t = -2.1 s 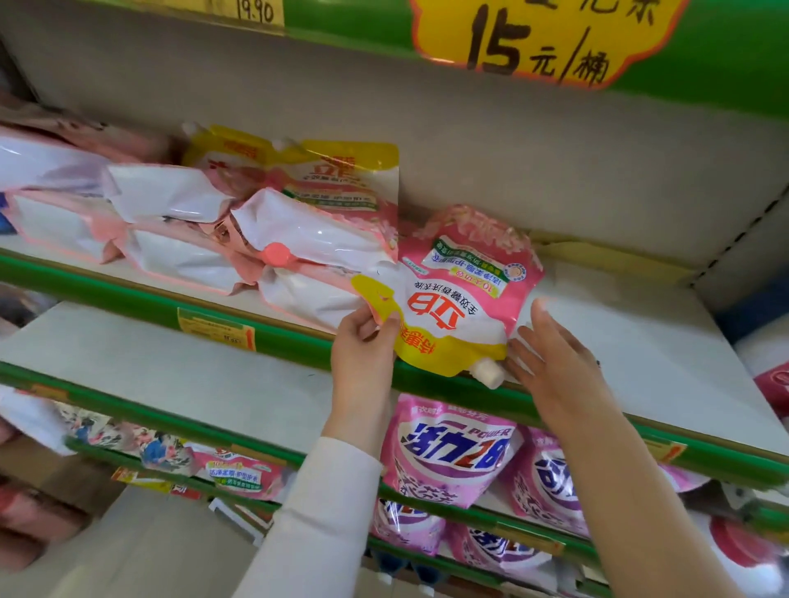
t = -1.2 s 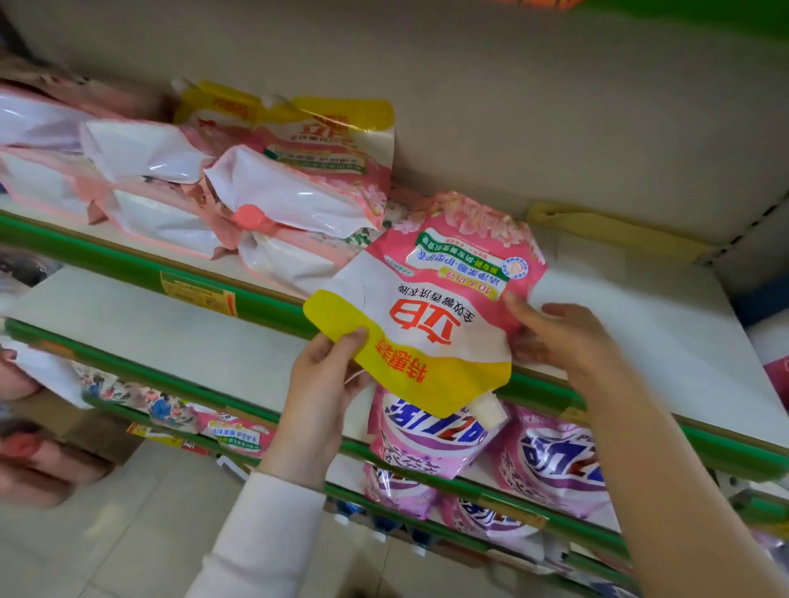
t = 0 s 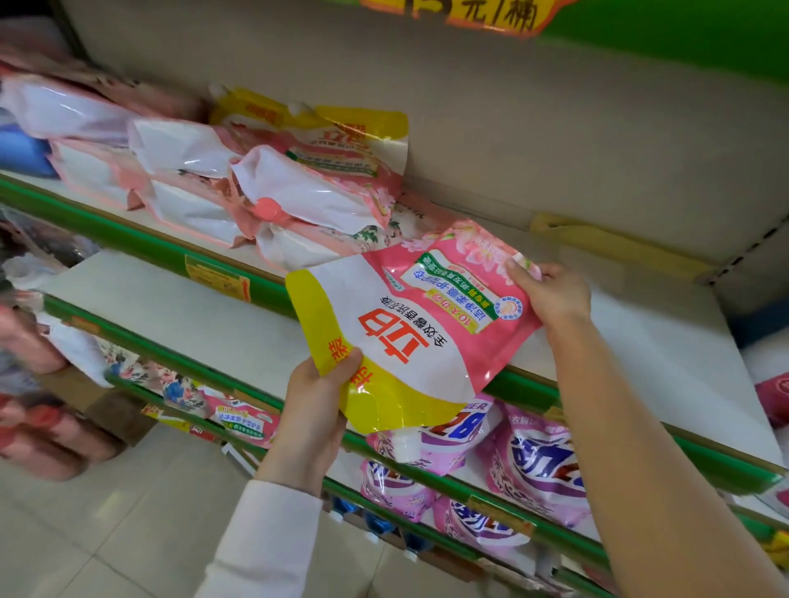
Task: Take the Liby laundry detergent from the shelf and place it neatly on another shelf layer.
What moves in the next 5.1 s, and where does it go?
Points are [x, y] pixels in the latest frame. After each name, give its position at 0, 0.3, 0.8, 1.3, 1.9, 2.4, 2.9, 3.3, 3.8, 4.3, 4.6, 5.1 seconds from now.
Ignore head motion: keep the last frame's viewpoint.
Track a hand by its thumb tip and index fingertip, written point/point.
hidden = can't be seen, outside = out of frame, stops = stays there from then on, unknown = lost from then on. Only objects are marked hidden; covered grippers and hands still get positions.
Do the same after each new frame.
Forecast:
pink and yellow Liby detergent pouch: [415, 327] [435, 329] [482, 314] [495, 309] [495, 298] [502, 307] [501, 303] [516, 268] [522, 256] [429, 280] [251, 346] outside
left hand: [362, 347]/[365, 340] [356, 343]/[371, 333] [350, 315]/[407, 307] [441, 302]/[413, 275] [434, 277]/[440, 248] [444, 280]/[445, 264] [444, 274]/[449, 253] [441, 238]/[441, 221] [460, 262]/[436, 234] [355, 281]/[356, 276] [155, 363]/[151, 358] outside
right hand: [500, 259]/[515, 274] [543, 295]/[553, 312] [607, 328]/[607, 357] [602, 327]/[603, 353] [554, 268]/[570, 278] [570, 276]/[576, 316] [530, 271]/[533, 295] [574, 248]/[557, 261] [593, 252]/[574, 251] [497, 265]/[486, 269] [327, 317]/[316, 325] outside

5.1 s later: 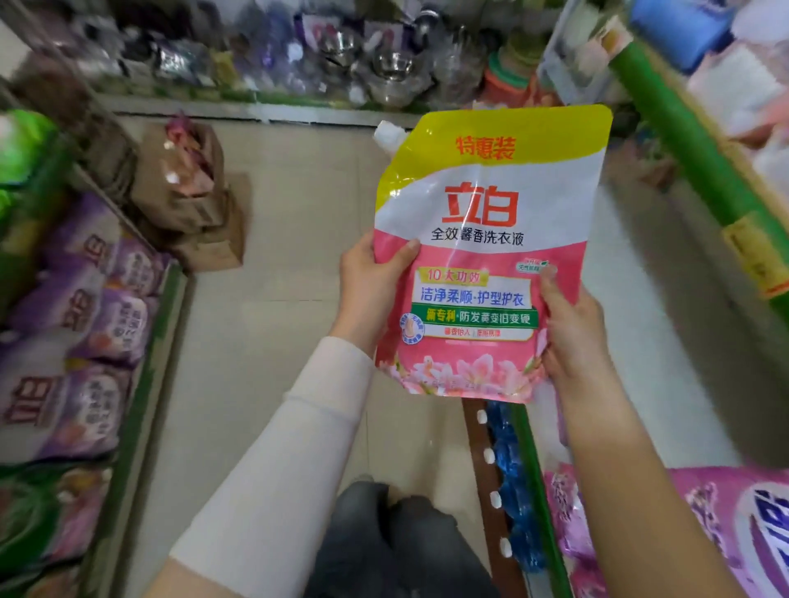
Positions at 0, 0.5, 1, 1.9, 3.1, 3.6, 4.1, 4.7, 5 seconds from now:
pink and yellow Liby detergent pouch: [481, 255] [316, 200] [52, 243] outside outside hidden hidden hidden hidden
left hand: [418, 245]/[412, 235] [266, 230]/[260, 221] [46, 288]/[25, 286] outside unknown
right hand: [538, 266]/[527, 266] [377, 203]/[369, 209] [175, 219]/[178, 235] outside unknown

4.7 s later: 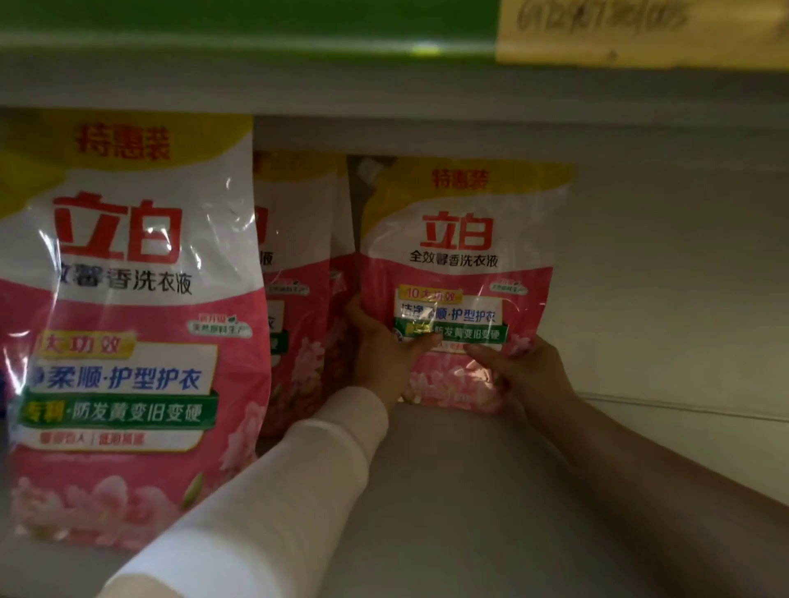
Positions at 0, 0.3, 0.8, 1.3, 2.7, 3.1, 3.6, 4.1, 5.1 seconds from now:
pink and yellow Liby detergent pouch: [456, 284] [454, 282] [452, 305] [411, 276] hidden hidden hidden hidden hidden
left hand: [440, 336]/[368, 289] [438, 339]/[358, 293] [435, 335]/[379, 322] [492, 487]/[459, 496] unknown
right hand: [467, 351]/[476, 338] [466, 354]/[474, 338] [487, 363]/[598, 368] [599, 579]/[688, 538] unknown

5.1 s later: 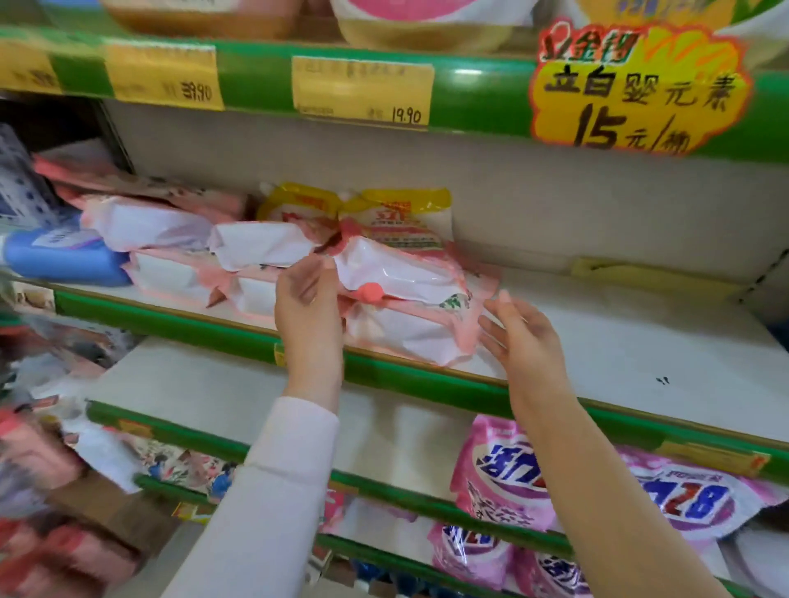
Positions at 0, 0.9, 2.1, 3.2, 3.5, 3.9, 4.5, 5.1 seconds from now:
pink and yellow Liby detergent pouch: [398, 247] [401, 249] [411, 260] [382, 259] [300, 323] [113, 452] outside hidden
left hand: [328, 260]/[320, 252] [363, 222]/[349, 244] [376, 252]/[378, 248] [333, 235]/[333, 227] [216, 302]/[229, 282] outside unknown
right hand: [496, 297]/[498, 295] [428, 221]/[430, 259] [439, 239]/[447, 242] [428, 223]/[430, 209] [353, 275]/[345, 259] [170, 389]/[159, 378] outside unknown

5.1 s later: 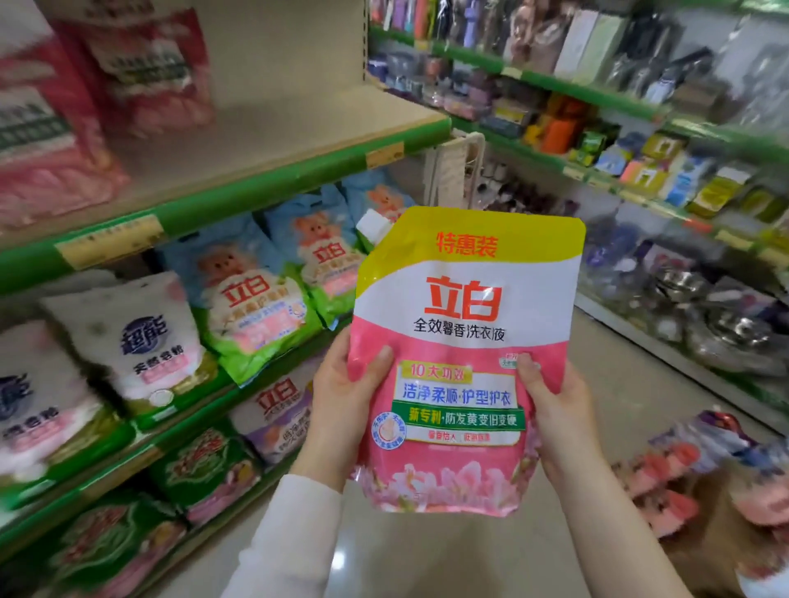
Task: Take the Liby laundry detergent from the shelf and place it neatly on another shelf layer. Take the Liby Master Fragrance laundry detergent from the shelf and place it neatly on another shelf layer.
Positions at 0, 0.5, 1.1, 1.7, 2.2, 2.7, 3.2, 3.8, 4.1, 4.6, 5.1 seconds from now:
pink and yellow Liby detergent pouch: [459, 364] [345, 248] [242, 126] [185, 73] [160, 51] [156, 54] [155, 58] [167, 81] [167, 81] [167, 81] hidden
left hand: [397, 349]/[388, 323] [281, 232]/[265, 215] [166, 92]/[154, 75] [123, 49]/[95, 32] [103, 39]/[70, 16] [173, 103]/[112, 79] [165, 100]/[93, 83] [193, 77]/[151, 85] [258, 163]/[242, 160] [386, 338]/[378, 330] [481, 477]/[469, 468]
right hand: [514, 357]/[512, 353] [384, 216]/[380, 217] [266, 90]/[266, 92] [213, 42]/[215, 44] [198, 30]/[197, 33] [209, 100]/[196, 78] [204, 100]/[195, 84] [231, 70]/[284, 67] [290, 157]/[314, 148] [403, 329]/[411, 326] [512, 507]/[517, 522]

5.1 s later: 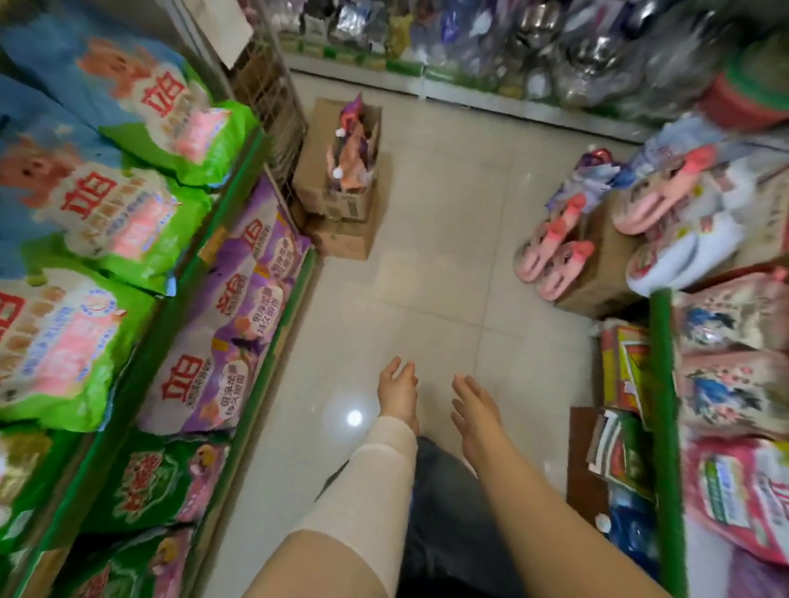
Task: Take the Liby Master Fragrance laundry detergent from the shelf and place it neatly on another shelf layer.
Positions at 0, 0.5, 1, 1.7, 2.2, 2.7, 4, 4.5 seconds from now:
left hand: [414, 363]/[401, 356] [502, 407]/[492, 397] [663, 561]/[644, 536] outside outside unknown
right hand: [453, 374]/[462, 376] [538, 441]/[536, 445] outside outside unknown

